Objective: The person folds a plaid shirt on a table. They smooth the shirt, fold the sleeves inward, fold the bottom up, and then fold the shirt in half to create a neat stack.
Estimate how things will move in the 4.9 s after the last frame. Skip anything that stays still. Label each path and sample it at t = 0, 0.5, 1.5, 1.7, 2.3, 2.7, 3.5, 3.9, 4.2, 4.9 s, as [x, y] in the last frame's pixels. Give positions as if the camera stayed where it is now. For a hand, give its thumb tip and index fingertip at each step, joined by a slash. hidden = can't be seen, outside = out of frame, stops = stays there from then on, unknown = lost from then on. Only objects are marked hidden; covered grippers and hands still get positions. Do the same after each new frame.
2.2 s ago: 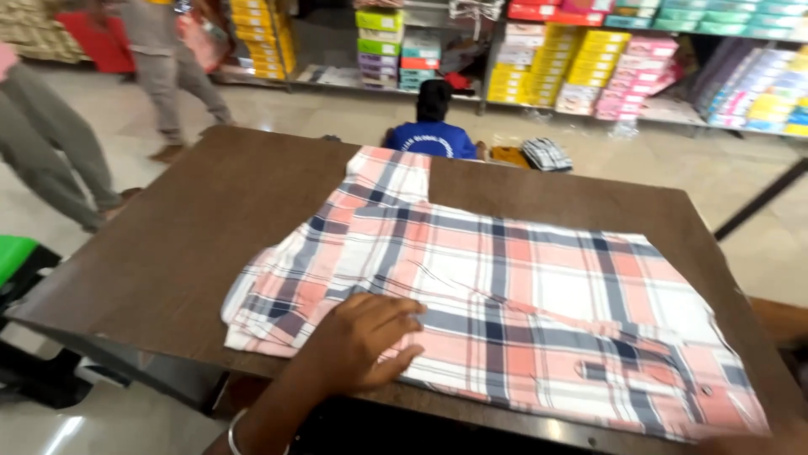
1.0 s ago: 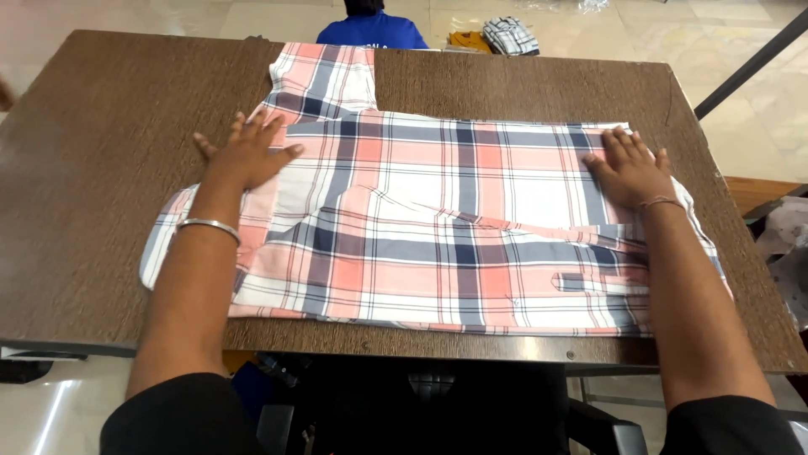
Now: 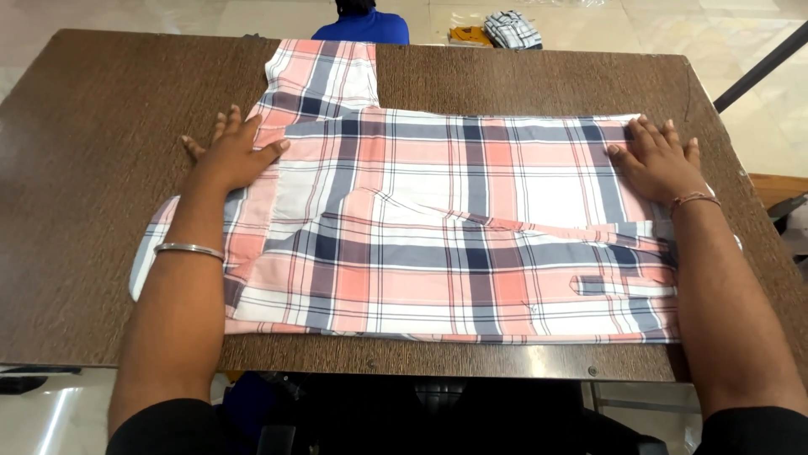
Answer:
pink plaid shirt: [436, 220] [442, 220] [421, 220] [422, 219] [425, 216] [428, 215] [414, 217] [420, 213] [421, 198] [447, 254]
left hand: [286, 146]/[259, 115] [286, 151]/[254, 116] [262, 159]/[250, 128] [266, 159]/[252, 129] [269, 156]/[255, 126] [270, 156]/[256, 126] [257, 137]/[246, 122] [255, 116]/[240, 107] [233, 83]/[225, 81] [205, 255]/[202, 244]
right hand: [611, 148]/[635, 119] [620, 153]/[643, 124] [613, 148]/[636, 119] [608, 150]/[631, 120] [610, 149]/[635, 120] [608, 150]/[631, 121] [626, 128]/[625, 94] [628, 114]/[617, 109] [656, 96]/[652, 96] [717, 253]/[718, 254]

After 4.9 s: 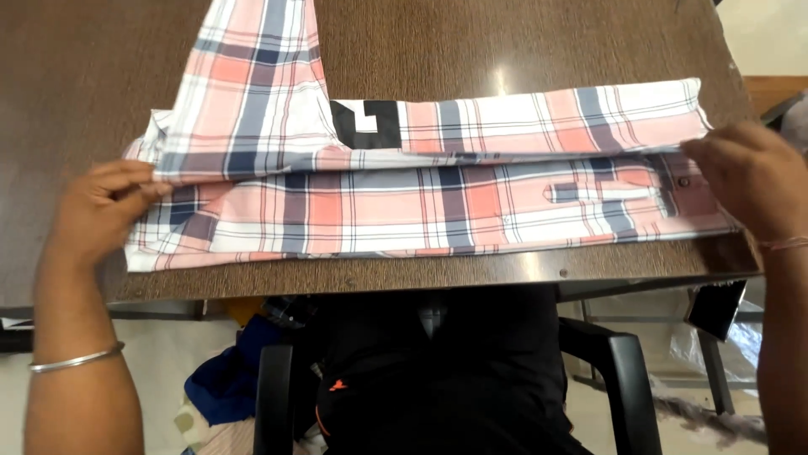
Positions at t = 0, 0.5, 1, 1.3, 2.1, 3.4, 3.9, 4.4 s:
pink plaid shirt: [417, 171] [416, 173] [427, 180] [429, 185] [396, 184] [426, 151] [426, 153] [426, 160]
left hand: [164, 189]/[160, 178] [180, 212]/[172, 202] [173, 174]/[166, 166] [202, 129]/[188, 104] [220, 136]/[178, 111] [239, 103]/[197, 70] [240, 109]/[197, 75] [241, 114]/[193, 77]
right hand: [694, 142]/[695, 144] [692, 178]/[683, 172] [610, 109]/[629, 73] [317, 138]/[338, 74] [627, 122]/[666, 80] [651, 99]/[689, 59] [660, 94]/[697, 54] [659, 96]/[692, 57]

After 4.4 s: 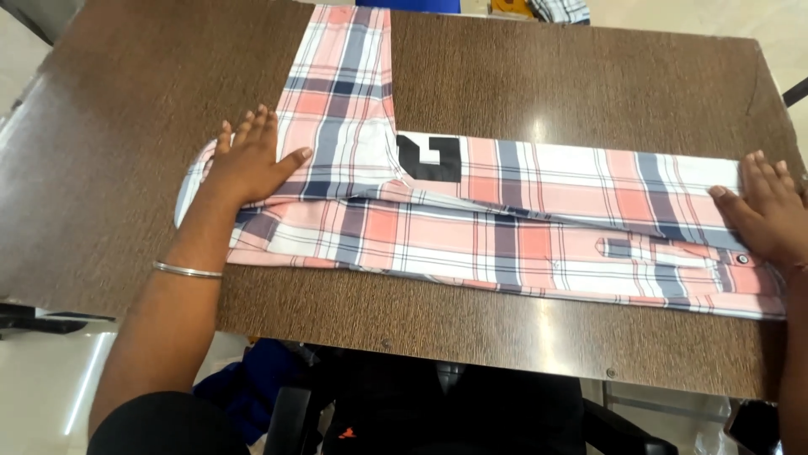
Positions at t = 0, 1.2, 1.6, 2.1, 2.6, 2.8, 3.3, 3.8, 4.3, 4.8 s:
pink plaid shirt: [467, 211] [468, 202] [466, 202] [465, 198] [458, 200] [457, 200] [441, 203] [452, 201] [468, 197] [467, 200]
left hand: [305, 147]/[268, 107] [299, 149]/[270, 110] [300, 149]/[271, 107] [298, 152]/[268, 109] [304, 150]/[273, 104] [304, 144]/[278, 97] [299, 40]/[280, 30] [302, 77]/[289, 89] [285, 59]/[282, 25] [258, 246]/[267, 222]

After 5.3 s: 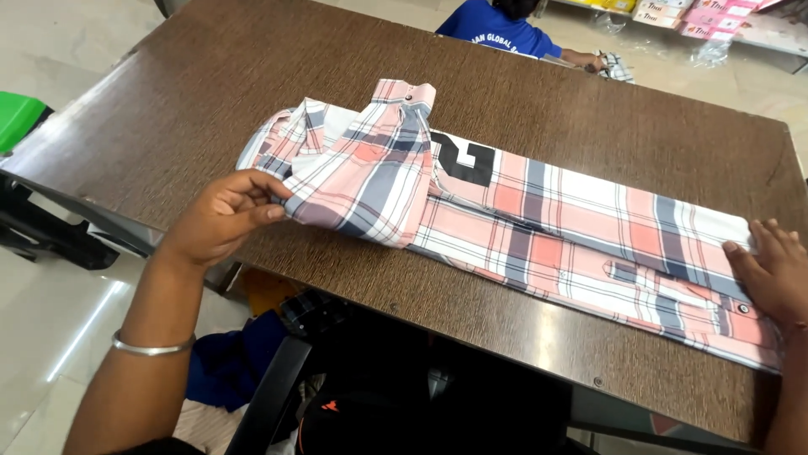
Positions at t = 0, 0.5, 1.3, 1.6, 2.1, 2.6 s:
pink plaid shirt: [486, 212] [481, 210] [495, 203] [488, 196] [491, 196] [514, 213]
left hand: [278, 214]/[287, 198] [241, 267]/[252, 249] [400, 113]/[378, 109] [386, 127]/[359, 115] [394, 92]/[394, 90] [442, 289]/[445, 272]
right hand: [725, 245]/[754, 224] [731, 249]/[760, 231] [732, 236]/[760, 210] [711, 224]/[737, 202] [715, 222]/[741, 198] [600, 262]/[631, 187]

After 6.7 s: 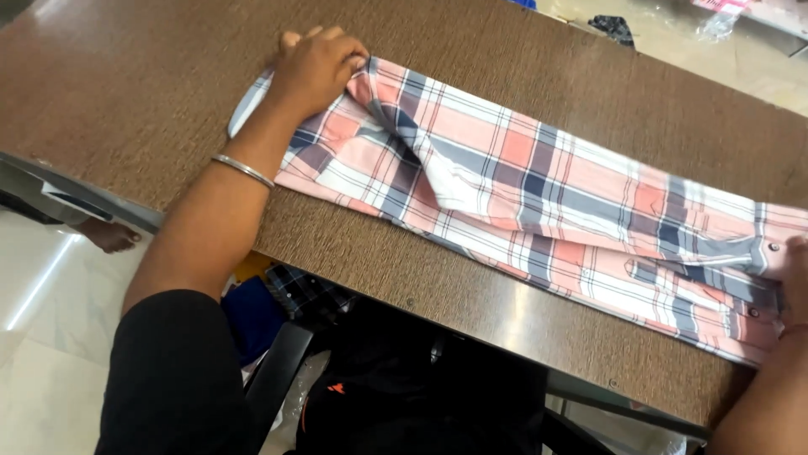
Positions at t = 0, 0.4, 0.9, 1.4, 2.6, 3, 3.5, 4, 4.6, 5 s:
pink plaid shirt: [505, 190] [500, 194] [518, 201] [526, 205] [534, 174] [549, 149] [541, 140] [544, 136] [539, 144] [539, 144]
left hand: [358, 63]/[360, 63] [337, 63]/[349, 58] [403, 83]/[409, 70] [420, 208]/[452, 145] [449, 148]/[449, 93] [457, 100]/[456, 62] [421, 79]/[405, 36] [415, 84]/[400, 37] [410, 88]/[395, 41] [411, 91]/[395, 42]
right hand: [804, 239]/[785, 250] [774, 246]/[772, 253] [648, 233]/[683, 196] [630, 256]/[648, 205] [694, 199]/[721, 177] [704, 180]/[729, 161] [710, 174]/[748, 150] [706, 172]/[730, 150] [705, 182]/[731, 160] [706, 183]/[731, 162]

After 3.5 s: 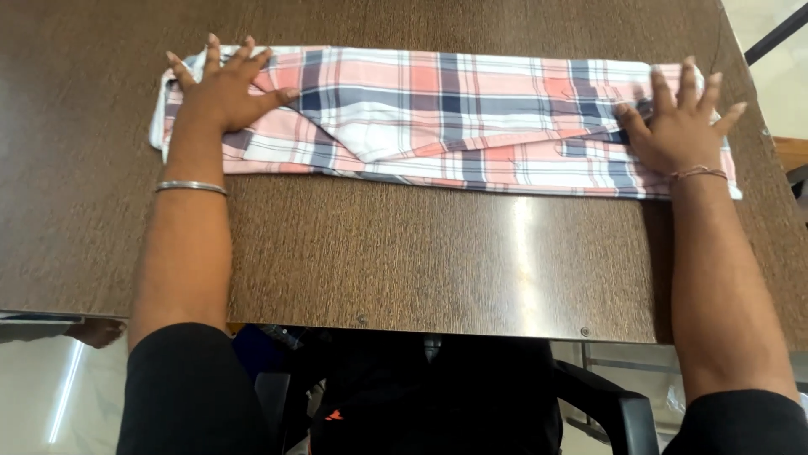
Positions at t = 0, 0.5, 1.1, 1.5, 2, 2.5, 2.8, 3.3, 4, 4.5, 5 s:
left hand: [295, 95]/[269, 52] [292, 102]/[265, 55] [288, 107]/[262, 60] stops
right hand: [625, 103]/[661, 65] [621, 102]/[643, 69] [623, 114]/[646, 80] [624, 115]/[647, 82] [623, 115]/[646, 84] [628, 115]/[650, 84] [631, 115]/[650, 87] [688, 105]/[723, 89] [683, 102]/[727, 122] [692, 99]/[727, 117] [706, 96]/[724, 120]

